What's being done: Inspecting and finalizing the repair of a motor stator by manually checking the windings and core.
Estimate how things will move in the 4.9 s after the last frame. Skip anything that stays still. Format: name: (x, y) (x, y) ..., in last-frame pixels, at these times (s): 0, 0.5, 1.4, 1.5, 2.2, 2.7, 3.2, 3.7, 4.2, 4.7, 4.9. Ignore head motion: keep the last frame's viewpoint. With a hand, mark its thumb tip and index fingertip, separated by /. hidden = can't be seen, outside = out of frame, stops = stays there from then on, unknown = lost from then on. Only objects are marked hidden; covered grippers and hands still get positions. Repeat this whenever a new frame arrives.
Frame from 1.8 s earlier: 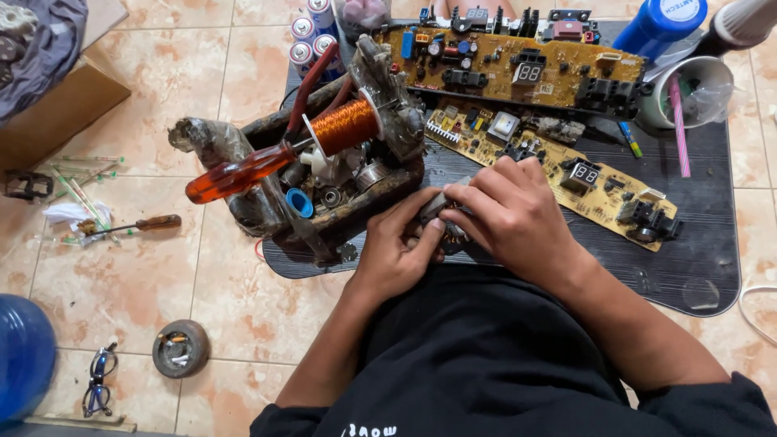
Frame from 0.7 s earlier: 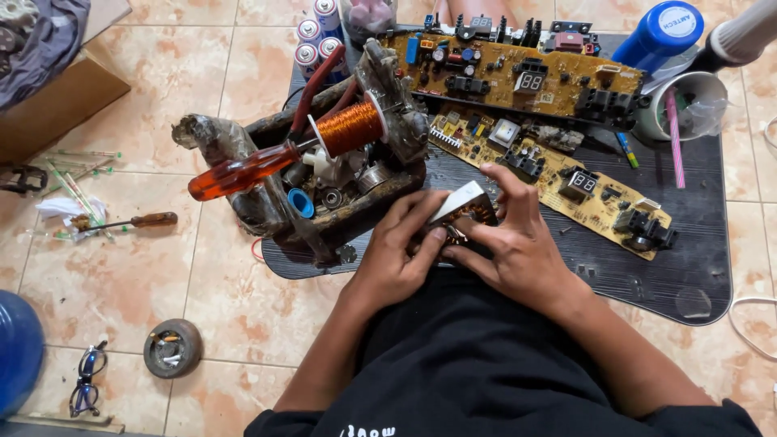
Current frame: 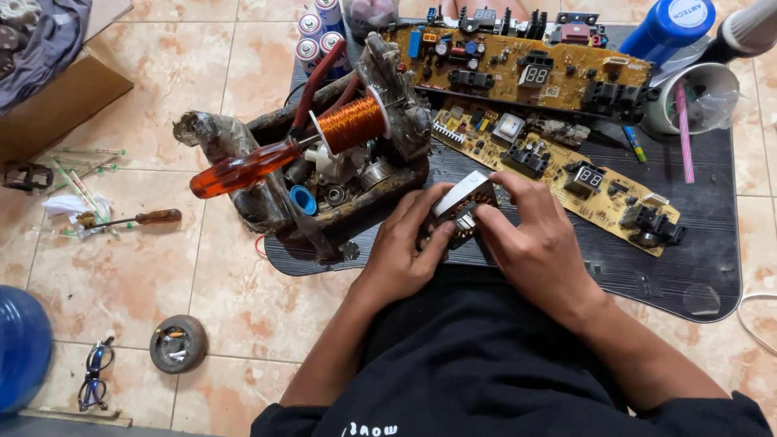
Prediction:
grey motor stator with copper windings: (464, 206) (463, 207) (467, 217) (467, 217) (463, 217) (475, 213) stops
left hand: (449, 225)/(448, 180) (446, 226)/(445, 187) (452, 227)/(453, 194) (449, 226)/(452, 193) (446, 228)/(446, 202) (450, 225)/(449, 196) (447, 228)/(448, 197) (448, 226)/(452, 196) (446, 228)/(450, 199) (448, 224)/(445, 194) (452, 228)/(454, 196)
right hand: (476, 213)/(479, 208) (482, 218)/(475, 215) (466, 207)/(466, 201) (465, 206)/(462, 200) (458, 211)/(454, 210) (475, 225)/(477, 221) (478, 214)/(490, 215) (485, 217)/(484, 217) (473, 219)/(474, 222) (468, 232)/(467, 231) (468, 211)/(467, 210)

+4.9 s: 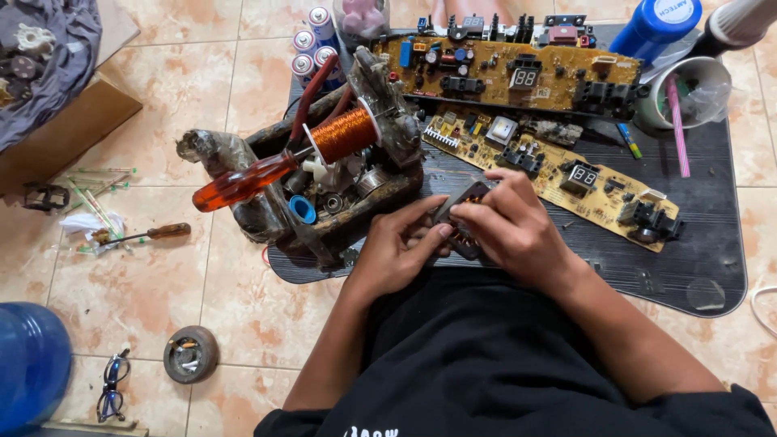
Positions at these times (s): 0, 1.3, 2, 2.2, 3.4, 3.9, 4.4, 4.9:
left hand: (446, 231)/(447, 199) (438, 233)/(440, 189) (443, 231)/(445, 192) (444, 225)/(443, 189) (439, 225)/(438, 194) (430, 221)/(434, 194) (437, 227)/(441, 189) (443, 227)/(438, 189)
right hand: (458, 213)/(457, 213) (446, 246)/(464, 225) (469, 233)/(476, 218) (472, 217)/(472, 215) (447, 214)/(444, 211) (446, 240)/(457, 226) (438, 256)/(463, 223) (440, 258)/(453, 223)

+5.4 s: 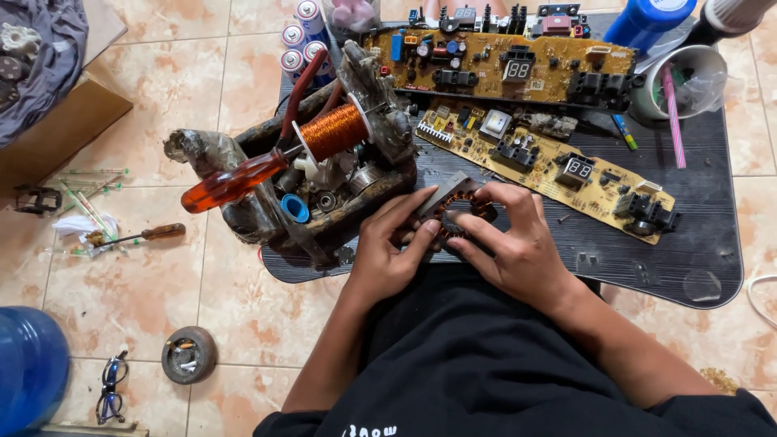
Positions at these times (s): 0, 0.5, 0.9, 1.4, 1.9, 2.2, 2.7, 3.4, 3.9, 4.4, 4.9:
grey motor stator with copper windings: (458, 210) (459, 210) (460, 211) (452, 212) (453, 211) (451, 211) (448, 215) (453, 214) (455, 210) (454, 215) (445, 221)
right hand: (452, 240)/(457, 217) (445, 245)/(450, 214) (443, 254)/(454, 221) (464, 218)/(459, 214) (452, 216)/(450, 212) (453, 213)/(450, 208) (445, 222)/(437, 220) (450, 213)/(448, 211) (454, 211)/(453, 209) (456, 202)/(456, 197) (445, 205)/(443, 202)

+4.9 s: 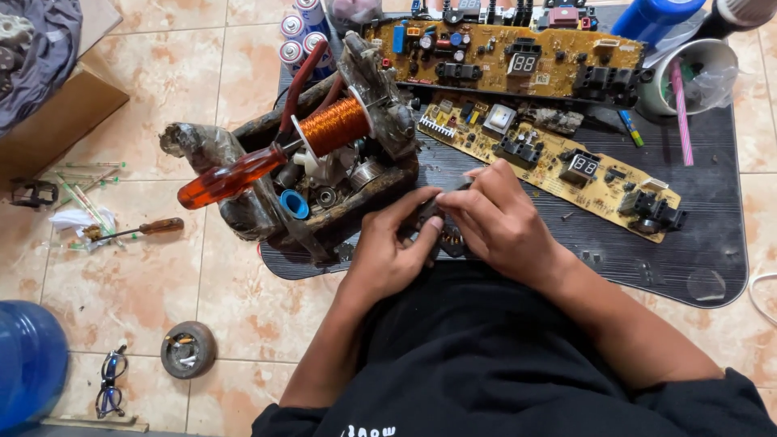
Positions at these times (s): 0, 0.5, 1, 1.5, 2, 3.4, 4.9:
right hand: (447, 202)/(444, 200) (441, 239)/(460, 222) (435, 263)/(454, 224) (438, 254)/(441, 224) (460, 220)/(456, 216) (454, 243)/(452, 230) (456, 232)/(465, 214)

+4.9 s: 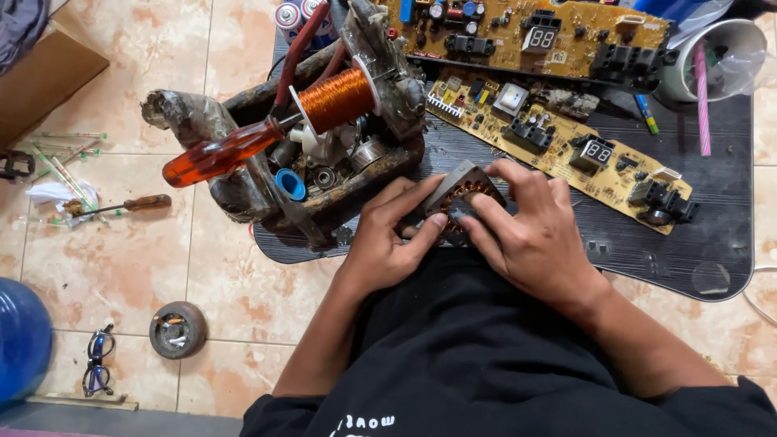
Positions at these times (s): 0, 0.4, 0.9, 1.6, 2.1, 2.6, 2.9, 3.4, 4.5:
right hand: (465, 219)/(475, 201) (468, 222)/(462, 214) (457, 193)/(457, 188) (462, 210)/(465, 205) (447, 233)/(459, 206) (441, 241)/(459, 212) (467, 218)/(470, 199) (477, 208)/(469, 206) (442, 234)/(452, 206)

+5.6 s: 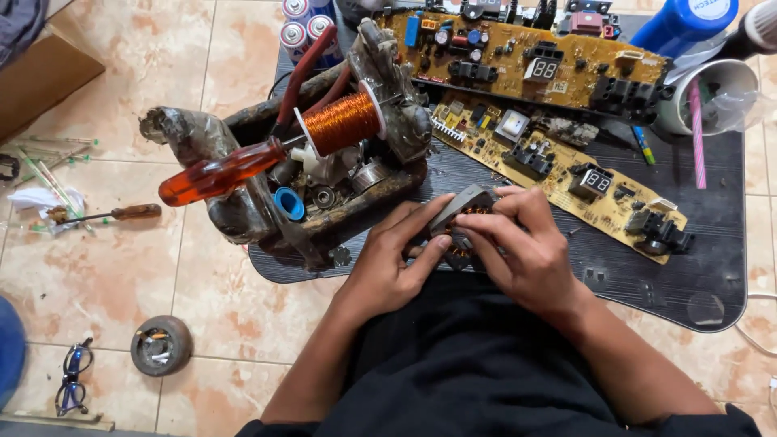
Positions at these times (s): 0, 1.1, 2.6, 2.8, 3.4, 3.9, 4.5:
left hand: (446, 239)/(447, 193) (436, 238)/(440, 208) (441, 237)/(442, 197) (445, 241)/(447, 195) (448, 241)/(452, 196) stops
right hand: (464, 225)/(463, 219) (472, 236)/(468, 239) (458, 249)/(459, 233) (464, 249)/(463, 233) (483, 236)/(478, 233) (468, 230)/(467, 221) (464, 233)/(459, 230)

